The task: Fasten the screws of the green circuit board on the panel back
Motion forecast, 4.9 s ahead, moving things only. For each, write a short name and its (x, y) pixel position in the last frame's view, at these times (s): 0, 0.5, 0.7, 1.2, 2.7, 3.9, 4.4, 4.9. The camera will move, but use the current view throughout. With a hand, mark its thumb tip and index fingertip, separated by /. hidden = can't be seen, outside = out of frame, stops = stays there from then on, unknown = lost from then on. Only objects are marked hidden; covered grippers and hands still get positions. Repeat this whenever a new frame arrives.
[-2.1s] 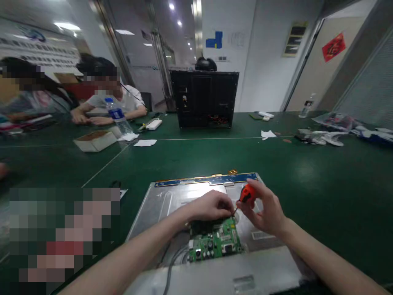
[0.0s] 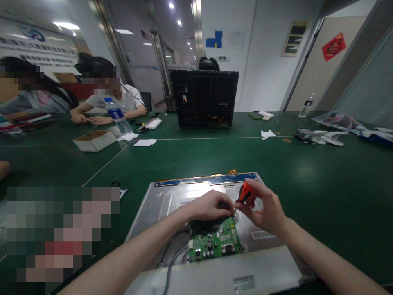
right hand: (239, 203)/(244, 181) (240, 202)/(243, 181) (241, 199)/(243, 178) (240, 203)/(245, 184) (244, 202)/(249, 182) (244, 197)/(246, 178) (241, 199)/(253, 184) (244, 198)/(244, 178)

